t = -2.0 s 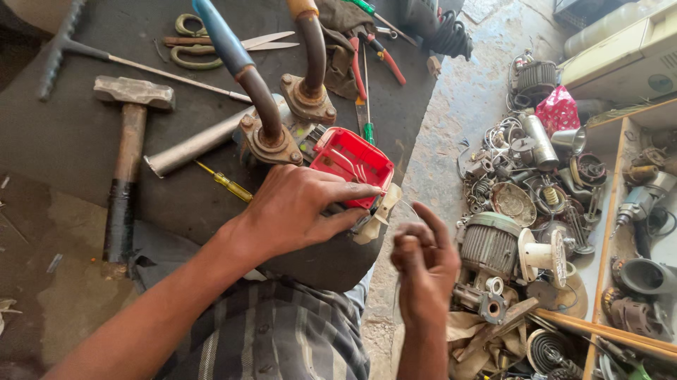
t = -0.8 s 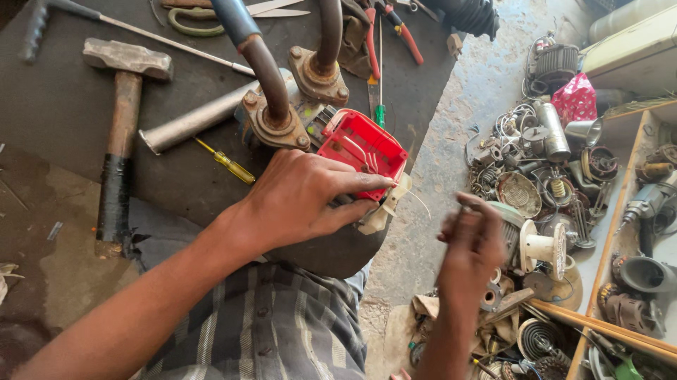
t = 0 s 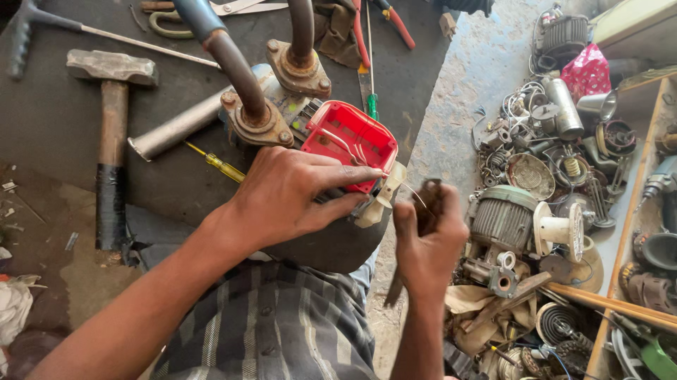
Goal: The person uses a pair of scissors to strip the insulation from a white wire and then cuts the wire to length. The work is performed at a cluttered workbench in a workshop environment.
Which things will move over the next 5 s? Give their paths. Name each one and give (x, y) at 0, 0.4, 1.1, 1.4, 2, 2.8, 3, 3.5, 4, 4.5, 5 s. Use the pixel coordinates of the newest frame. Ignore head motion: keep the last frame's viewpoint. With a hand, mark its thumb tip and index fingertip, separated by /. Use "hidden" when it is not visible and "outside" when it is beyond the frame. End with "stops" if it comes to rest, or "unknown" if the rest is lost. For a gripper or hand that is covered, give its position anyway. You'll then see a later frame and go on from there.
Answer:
flat metal hacksaw blade: (413, 241) (423, 266) (448, 222) (443, 230) (446, 234) (430, 205) (427, 180) (479, 203) (452, 197) (427, 191) (428, 181)
thin white wire: (396, 179) (390, 177) (397, 183) (391, 175) (386, 175) (361, 160) (363, 163) (394, 186) (395, 183) (398, 176) (402, 179)
left hand: (357, 201)/(375, 169) (361, 201)/(377, 172) (386, 185)/(383, 173) (386, 180)/(382, 169) (384, 182)/(380, 164) (381, 169)/(373, 164) (381, 167)/(372, 158) (385, 189)/(389, 178) (388, 193)/(388, 184) (395, 182)/(385, 173) (391, 184)/(389, 169)
right hand: (408, 194)/(419, 202) (487, 211)/(468, 225) (413, 203)/(429, 200) (407, 208)/(423, 210) (410, 208)/(427, 212) (448, 175)/(428, 145) (433, 172)/(444, 146) (451, 181)/(473, 161) (498, 183)/(518, 174) (424, 208)/(437, 197) (429, 191)/(443, 185)

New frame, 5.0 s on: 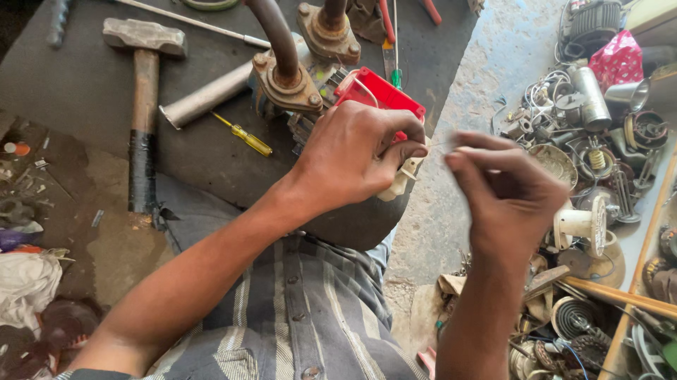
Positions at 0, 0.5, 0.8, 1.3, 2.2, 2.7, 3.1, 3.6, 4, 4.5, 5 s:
flat metal hacksaw blade: (457, 148) (433, 154) (433, 156) (447, 177) (431, 158) (494, 186) (436, 164) (524, 200) (403, 224) (416, 244) (403, 225)
right hand: (457, 158)/(472, 152) (430, 168)/(464, 138) (430, 167)/(436, 146) (433, 181)/(456, 142) (421, 171)/(437, 142) (489, 188)/(504, 160) (420, 175)/(437, 137) (530, 191)/(529, 166) (433, 157)/(450, 133) (468, 165)/(469, 139) (440, 149)/(450, 122)

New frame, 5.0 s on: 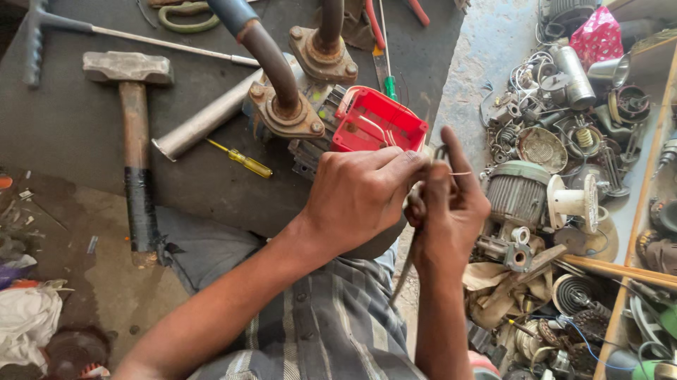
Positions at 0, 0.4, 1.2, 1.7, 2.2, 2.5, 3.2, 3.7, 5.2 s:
flat metal hacksaw blade: (415, 241) (429, 273) (481, 262) (457, 170) (446, 169) (556, 180) (492, 190) (471, 218) (433, 177)
thin white wire: (439, 171) (436, 174) (434, 171) (433, 177) (434, 177) (428, 181) (432, 178) (430, 170) (424, 165)
right hand: (446, 164)/(452, 133) (534, 174)/(521, 146) (549, 181)/(571, 151) (450, 171)/(466, 141) (415, 199)/(452, 135) (528, 177)/(575, 152) (455, 193)/(467, 173) (482, 202)/(475, 186) (421, 191)/(430, 155)

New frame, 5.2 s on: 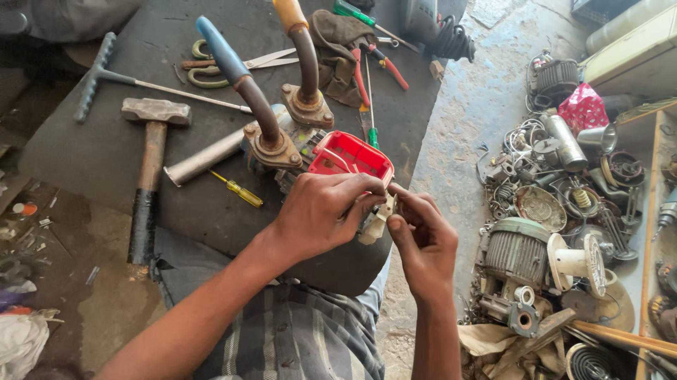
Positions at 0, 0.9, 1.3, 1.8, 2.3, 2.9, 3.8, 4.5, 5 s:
flat metal hacksaw blade: (400, 209) (446, 250) (406, 210) (462, 238) (423, 194) (409, 247) (408, 229) (460, 243) (387, 185)
thin white wire: (388, 196) (388, 199) (387, 198) (386, 198) (388, 196) (387, 199) (368, 192) (376, 191) (382, 185)
left hand: (379, 199)/(379, 191) (378, 199)/(378, 191) (375, 198)/(379, 190) (381, 200)/(377, 193) (379, 201)/(379, 189) (379, 205)/(379, 192) (363, 200)/(365, 180) (370, 196)/(368, 184) (371, 191)/(370, 180)
right hand: (388, 220)/(398, 190) (472, 213)/(467, 188) (387, 221)/(400, 182) (474, 211)/(485, 195) (406, 188)/(421, 178) (412, 199)/(426, 189) (399, 237)/(406, 219) (460, 216)/(472, 206) (385, 197)/(394, 183)

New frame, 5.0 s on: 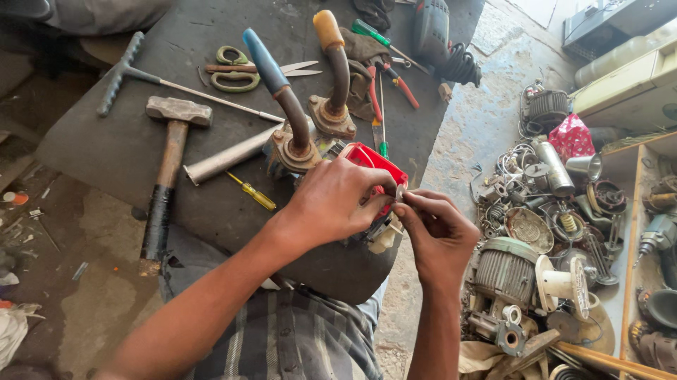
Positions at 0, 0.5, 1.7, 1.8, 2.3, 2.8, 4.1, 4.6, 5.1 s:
flat metal hacksaw blade: (402, 196) hidden (414, 198) (432, 208) (430, 265) hidden (408, 204) (467, 267) (415, 201)
right hand: (399, 208)/(408, 195) (434, 238)/(443, 225) (395, 196)/(409, 185) (412, 201)/(425, 194) (440, 231)/(453, 218) (405, 222)/(439, 198) (404, 207)/(412, 188) (514, 232)/(495, 223) (403, 193)/(420, 182)

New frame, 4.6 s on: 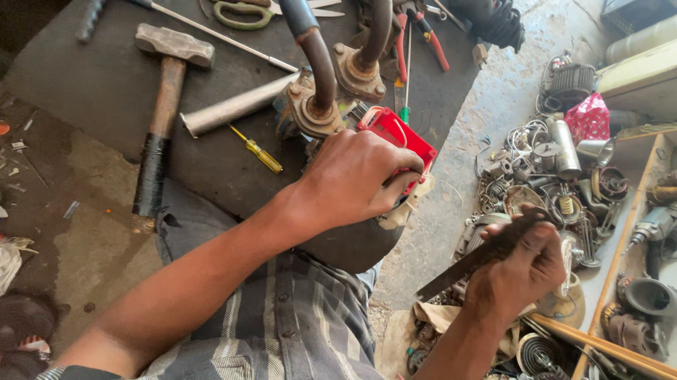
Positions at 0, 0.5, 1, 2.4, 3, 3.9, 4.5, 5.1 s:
flat metal hacksaw blade: (481, 254) (439, 180) (463, 257) (460, 275) (453, 212) (467, 198) (542, 267) (479, 243)
thin white wire: (425, 176) (429, 174) (428, 178) (425, 179) (425, 180) (422, 176) (408, 169) (408, 169)
left hand: (413, 180)/(418, 170) (413, 181)/(416, 167) (408, 181)/(415, 169) (409, 178)/(418, 166) (409, 181)/(416, 168) (401, 172)/(413, 162) (430, 192)/(432, 161) (384, 117)/(382, 95)
right hand: (541, 225)/(520, 212) (427, 170)/(447, 160) (530, 217)/(518, 214) (520, 186)/(520, 174) (436, 212)/(458, 197) (422, 201)/(440, 174) (557, 274)/(574, 257) (491, 236)/(492, 221)

